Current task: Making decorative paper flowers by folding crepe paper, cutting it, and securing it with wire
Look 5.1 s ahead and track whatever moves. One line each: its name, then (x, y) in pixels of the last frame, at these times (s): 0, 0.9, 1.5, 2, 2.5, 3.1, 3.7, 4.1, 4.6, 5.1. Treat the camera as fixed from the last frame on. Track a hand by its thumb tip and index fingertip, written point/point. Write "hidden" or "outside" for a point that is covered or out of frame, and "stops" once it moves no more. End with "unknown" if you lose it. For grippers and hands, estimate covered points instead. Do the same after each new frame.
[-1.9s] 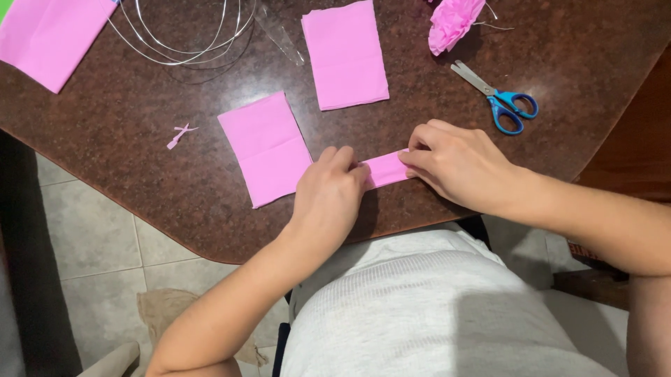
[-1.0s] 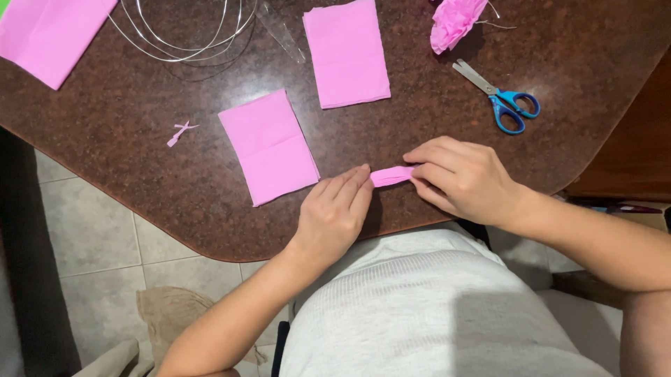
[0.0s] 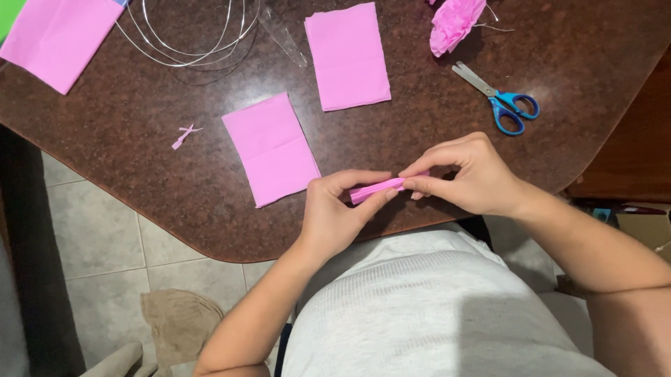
pleated pink crepe paper strip: (390, 185) (375, 172) (374, 166) (373, 169) (382, 166) stops
blue-handled scissors: (496, 97) (495, 102) (480, 153) (389, 158) stops
coil of silver wire: (189, 21) (189, 21) (189, 21) (189, 21) (189, 21) (164, 10) outside outside outside outside
left hand: (394, 193)/(390, 173) (368, 176)/(370, 177) (367, 169)/(368, 172) (369, 172)/(368, 169) (263, 87)/(253, 80) (205, 35)/(204, 32) (227, 30)/(229, 9) (240, 51)/outside (271, 49)/(275, 46) (279, 45)/(289, 35)
right hand: (405, 183)/(402, 177) (485, 128)/(493, 98) (478, 155)/(484, 147) (390, 166)/(386, 147) (379, 146)/(374, 121) (278, 37)/(281, 28) outside (276, 12)/(267, 13) (278, 20)/(271, 1) (407, 181)/(420, 166)

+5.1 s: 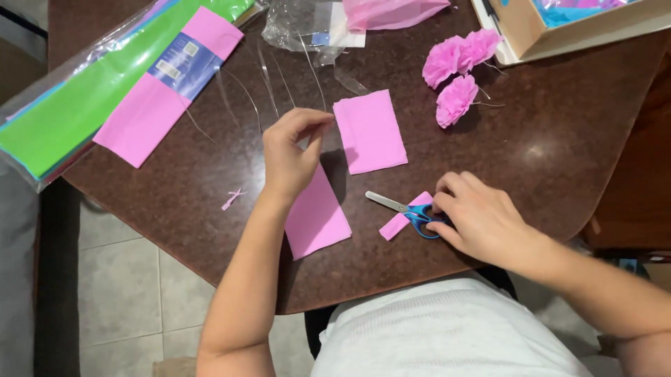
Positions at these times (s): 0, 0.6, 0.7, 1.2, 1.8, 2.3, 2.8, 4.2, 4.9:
blue-handled scissors: (409, 212) (398, 154) (380, 146) (362, 152) (398, 143) (441, 144) hidden (445, 144) (445, 144)
coil of silver wire: (262, 99) (264, 88) (263, 91) (279, 99) (277, 96) (231, 85) (278, 52) stops
short piece of silver wire: hidden hidden hidden hidden hidden hidden (403, 177) (380, 175) (379, 173)
left hand: (322, 127)/(332, 120) (320, 128)/(323, 94) (329, 132)/(331, 94) (340, 142)/(350, 102) (332, 139)/(343, 103) (298, 120)/(294, 92) (397, 185)/(393, 171) (339, 133)/(332, 109) (339, 134)/(347, 117)
right hand: (430, 229)/(440, 216) (413, 181)/(419, 169) (396, 171)/(406, 160) (377, 172)/(395, 168) (406, 163)/(429, 160) (443, 152)/(461, 151) (390, 130)/(382, 126) (380, 175)/(385, 170) (409, 233)/(406, 218)

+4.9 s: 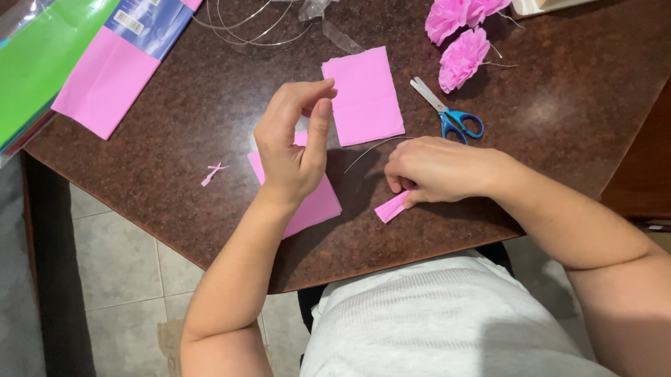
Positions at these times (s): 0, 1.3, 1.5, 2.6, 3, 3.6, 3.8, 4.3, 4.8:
pleated pink crepe paper strip: (407, 199) (327, 93) (333, 96) (367, 116) stops
short piece of silver wire: (372, 148) (374, 147) (370, 154) (386, 134) (363, 112) (363, 114) (368, 119) stops
left hand: (325, 100)/(335, 78) (336, 96)/(338, 90) (337, 99)/(337, 94) (369, 115)/(358, 101) (375, 114)/(367, 105) (367, 111)/(360, 101) (371, 114)/(367, 104) (363, 111)/(358, 105) (366, 110)/(359, 102)
right hand: (405, 209)/(403, 193) (378, 137)/(378, 131) (372, 148)/(378, 146) (376, 120)/(374, 115) (376, 126)/(372, 110) (372, 139)/(369, 132) (370, 138)/(368, 129) (371, 139)/(370, 131) (371, 134)/(370, 124)

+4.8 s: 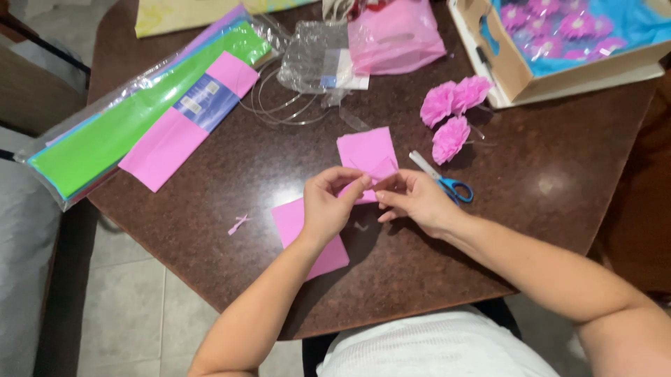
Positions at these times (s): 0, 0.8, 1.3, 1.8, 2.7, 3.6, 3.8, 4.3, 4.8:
pleated pink crepe paper strip: (370, 180) (379, 200) (379, 204) (374, 203) (368, 191) (367, 190) (368, 189) (364, 178) (371, 188)
short piece of silver wire: (372, 186) (388, 233) (386, 237) (386, 236) (393, 220) (392, 217) (391, 213) (392, 202) (394, 206)
left hand: (371, 177)/(365, 170) (385, 208)/(389, 199) (384, 210)/(382, 203) (381, 207)/(379, 200) (369, 192)/(367, 184) (366, 187)/(366, 181) (367, 186)/(365, 181) (365, 177)/(361, 171) (374, 187)/(369, 176)
right hand: (375, 197)/(375, 189) (376, 195)/(376, 190) (377, 197)/(377, 194) (376, 193)/(377, 199) (376, 193)/(371, 197) (377, 194)/(373, 197) (378, 194)/(374, 196) (394, 171)/(392, 170) (384, 209)/(381, 203)

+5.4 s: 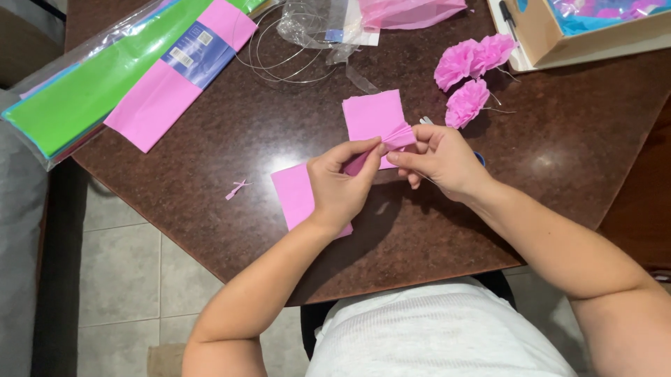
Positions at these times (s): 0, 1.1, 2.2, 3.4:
pleated pink crepe paper strip: (382, 147) (385, 164) (388, 170) (382, 148)
short piece of silver wire: (401, 164) (397, 164) (397, 170) (393, 144)
left hand: (382, 148)/(380, 140) (389, 161)/(384, 153) (395, 173)/(392, 158) (383, 157)/(376, 141)
right hand: (385, 157)/(390, 152) (393, 173)/(395, 170) (398, 174)/(397, 169) (396, 141)/(395, 136)

